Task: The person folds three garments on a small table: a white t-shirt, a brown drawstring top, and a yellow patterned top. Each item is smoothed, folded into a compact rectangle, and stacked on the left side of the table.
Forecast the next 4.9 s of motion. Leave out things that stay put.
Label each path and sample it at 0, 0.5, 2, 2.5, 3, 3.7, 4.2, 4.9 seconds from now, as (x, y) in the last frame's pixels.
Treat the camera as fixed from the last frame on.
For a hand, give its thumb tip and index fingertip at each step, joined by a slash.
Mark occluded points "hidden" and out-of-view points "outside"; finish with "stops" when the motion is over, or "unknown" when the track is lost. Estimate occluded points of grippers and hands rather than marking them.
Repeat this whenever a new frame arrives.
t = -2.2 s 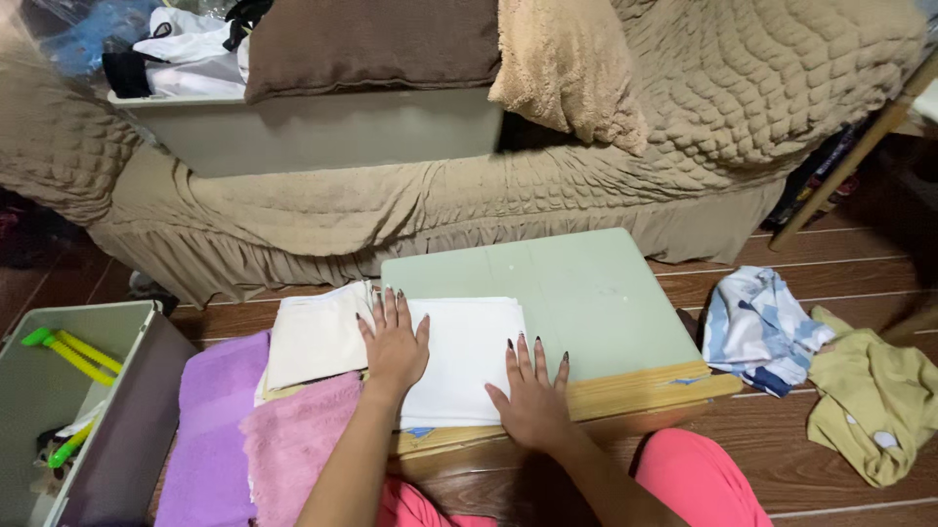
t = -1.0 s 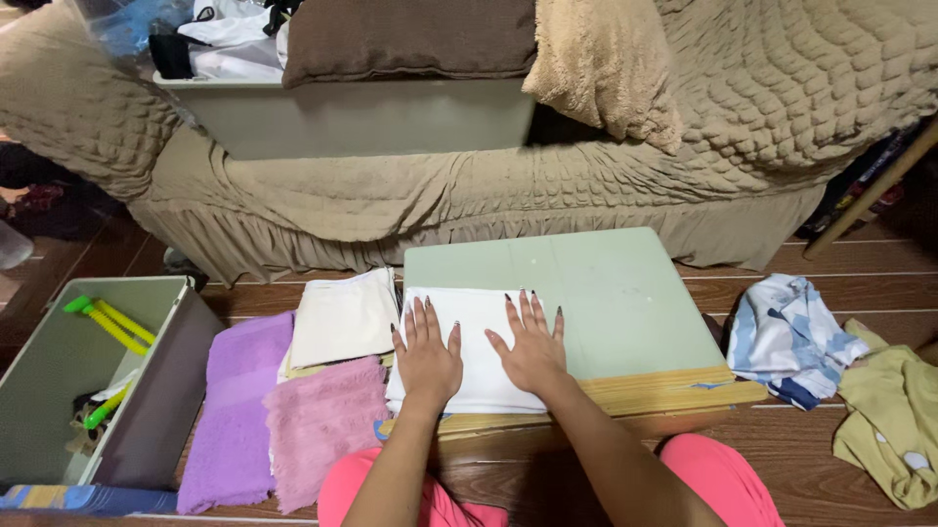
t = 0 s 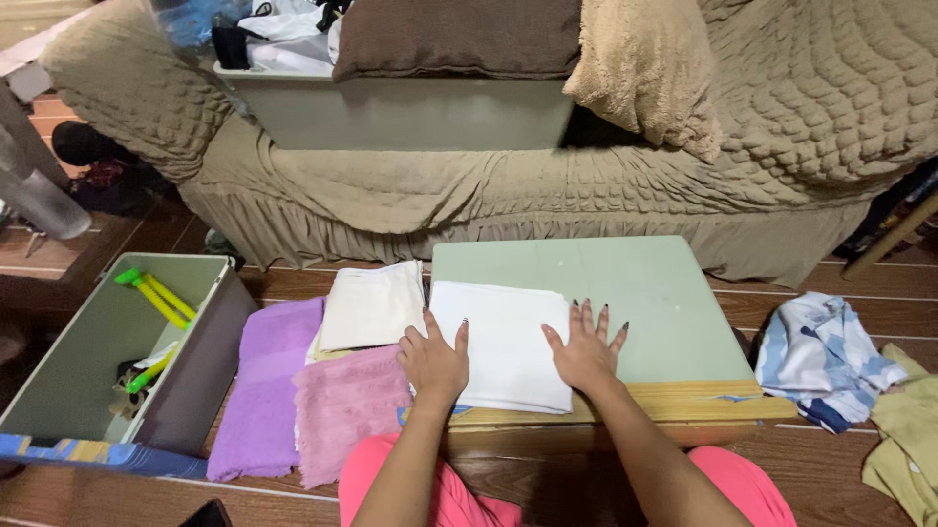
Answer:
white folded t-shirt: (501, 347) (498, 352) (386, 363) (342, 385) stops
left hand: (466, 327)/(424, 314) (462, 336)/(422, 341) (328, 355)/(323, 348) (314, 388)/(281, 372) (400, 385)/(379, 348) (610, 296)/(598, 283) (687, 304)/(675, 297) (692, 312)/(685, 308)
right hand: (546, 326)/(577, 306) (540, 352)/(571, 351) (435, 344)/(445, 316) (383, 401)/(391, 369) (438, 364)/(439, 345) (716, 309)/(709, 299) (754, 332)/(738, 329) (715, 383)/(724, 359)

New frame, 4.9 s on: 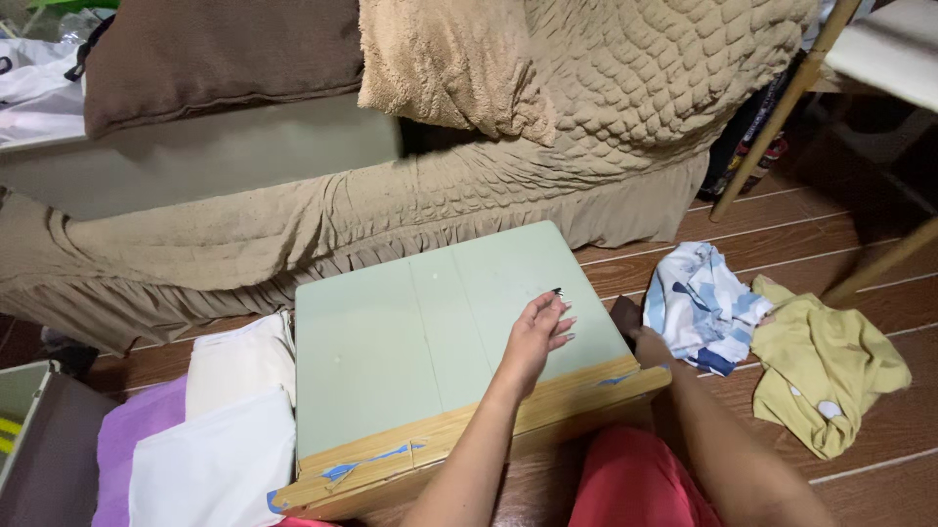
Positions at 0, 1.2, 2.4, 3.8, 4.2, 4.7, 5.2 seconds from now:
brown top with white trim: (626, 316) (640, 290) (456, 377) (476, 387) (476, 370) stops
left hand: (556, 302)/(556, 295) (561, 260)/(562, 264) (399, 222)/(405, 231) (316, 508)/(317, 486) (457, 360)/(446, 320) (407, 353)/(387, 323) (346, 350)/(314, 331)
right hand: (613, 351)/(617, 326) (674, 213)/(679, 213) (485, 317)/(479, 299) (677, 411)/(656, 395) (457, 372)/(450, 334) (490, 346)/(504, 305) (560, 304)/(581, 273)

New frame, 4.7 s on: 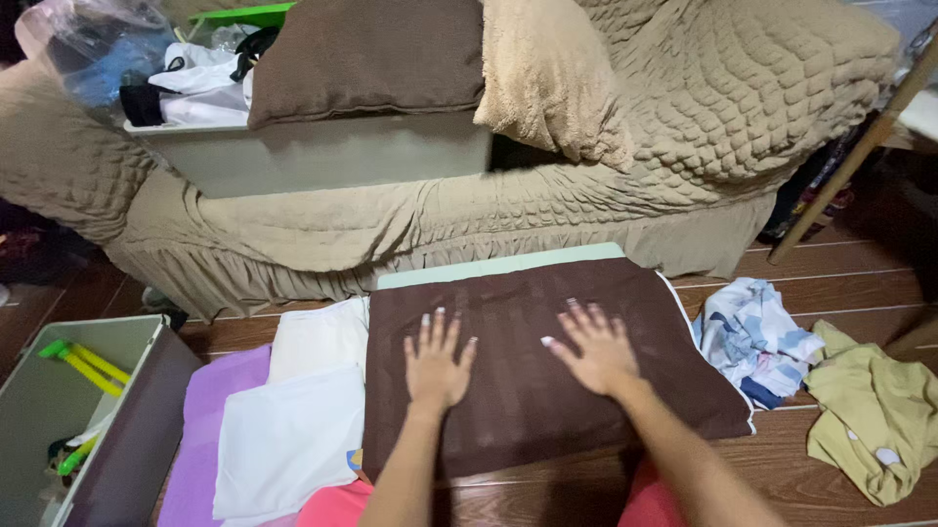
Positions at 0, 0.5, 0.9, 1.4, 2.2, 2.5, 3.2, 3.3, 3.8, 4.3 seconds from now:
left hand: (472, 342)/(454, 314) (415, 334)/(387, 314) (493, 326)/(480, 296) (472, 315)/(457, 291) (426, 306)/(397, 290) (494, 323)/(464, 296) (468, 320)/(446, 294) (457, 318)/(434, 293) (426, 317)/(396, 298) (669, 432)/(665, 384)
right hand: (550, 345)/(563, 311) (616, 316)/(638, 290) (498, 332)/(497, 301) (533, 309)/(546, 281) (624, 292)/(650, 269) (531, 337)/(538, 306) (537, 324)/(549, 295) (555, 319)/(567, 291) (630, 309)/(656, 289) (654, 299)/(657, 315)

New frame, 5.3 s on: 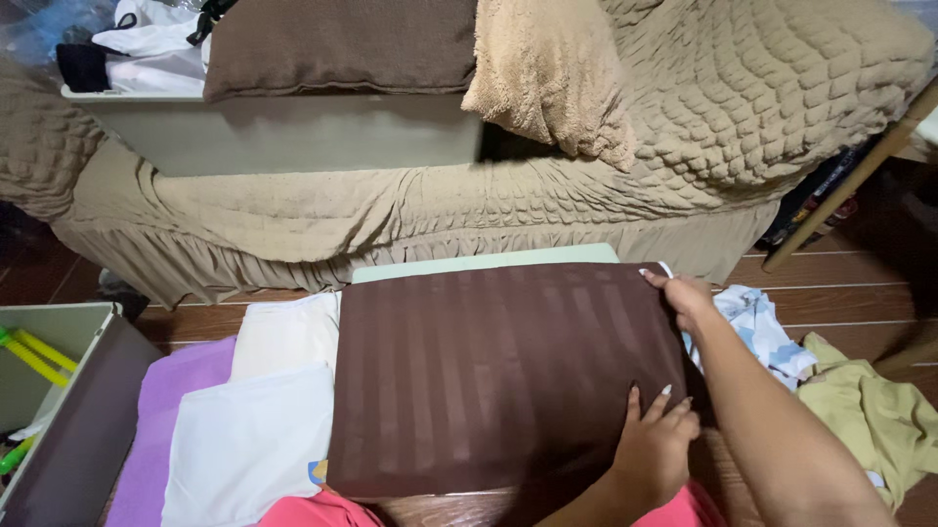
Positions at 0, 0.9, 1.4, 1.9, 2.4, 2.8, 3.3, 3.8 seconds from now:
brown top with white trim: (516, 375) (522, 388) (510, 380) (469, 391) (460, 394) (464, 387) stops
left hand: (682, 446)/(694, 428) (660, 394)/(652, 350) (631, 419)/(608, 401) (392, 471)/(364, 454) (385, 483)/(345, 479) (466, 400)/(460, 354) (454, 371)/(432, 337) (476, 365)/(456, 329)
right hand: (647, 274)/(653, 281) (682, 239)/(698, 223) (648, 226)/(663, 204) (435, 258)/(450, 234) (411, 291)/(429, 260) (476, 364)/(462, 337) (502, 347)/(518, 316) (474, 341)/(469, 314)

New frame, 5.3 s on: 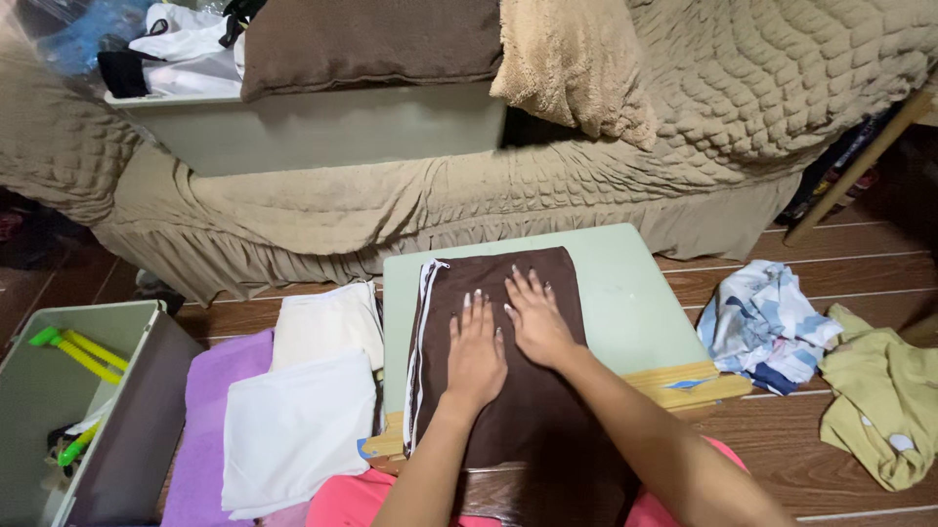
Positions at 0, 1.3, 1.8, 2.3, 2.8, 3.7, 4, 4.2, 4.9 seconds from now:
left hand: (498, 336)/(485, 303) (487, 313)/(468, 284) (518, 330)/(498, 293) (487, 326)/(464, 292) (487, 327)/(460, 298) (527, 372)/(498, 337) (535, 377)/(496, 341) (534, 382)/(495, 343) (527, 404)/(497, 351)
right hand: (510, 310)/(509, 282) (524, 371)/(532, 328) (524, 368)/(533, 322) (536, 368)/(546, 320) (537, 366)/(549, 322) (508, 343)/(496, 316) (507, 315)/(509, 281) (509, 296)/(518, 263) (535, 407)/(532, 365)

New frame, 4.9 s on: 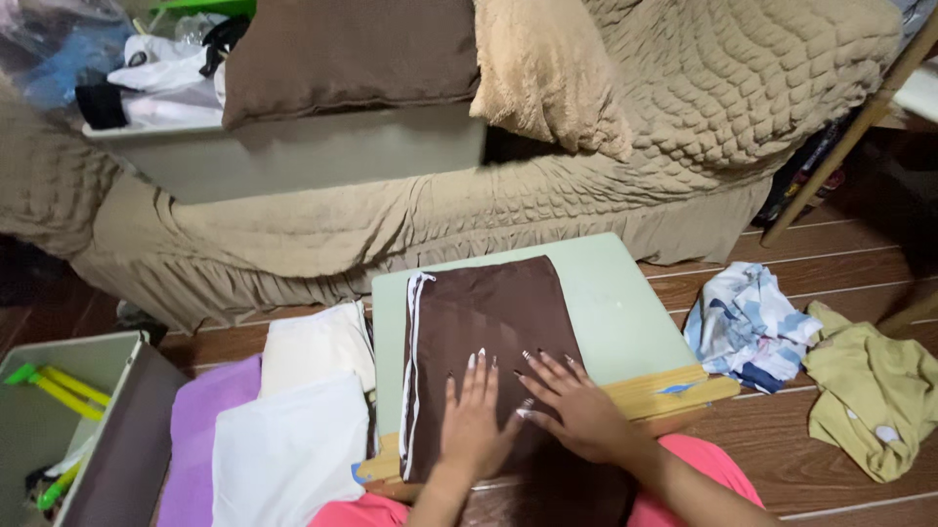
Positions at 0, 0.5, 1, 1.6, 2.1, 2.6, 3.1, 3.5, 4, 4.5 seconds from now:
brown top with white trim: (491, 366) (491, 366) (491, 366) (491, 366) (491, 366) (495, 358) (493, 332) stops
left hand: (520, 415)/(488, 365) (480, 436)/(458, 389) (430, 472)/(461, 411) (420, 485)/(459, 440) (415, 490)/(437, 459) (407, 412)/(412, 390) (417, 291)/(406, 289) (407, 290)/(379, 292) (487, 335)/(488, 307) (475, 316)/(457, 286)
right hand: (529, 418)/(523, 377) (535, 420)/(528, 374) (544, 434)/(540, 395) (587, 460)/(539, 418) (610, 447)/(557, 420) (579, 376)/(564, 374) (548, 272)/(561, 289) (542, 267)/(564, 272) (498, 326)/(492, 304) (488, 330)/(501, 293)

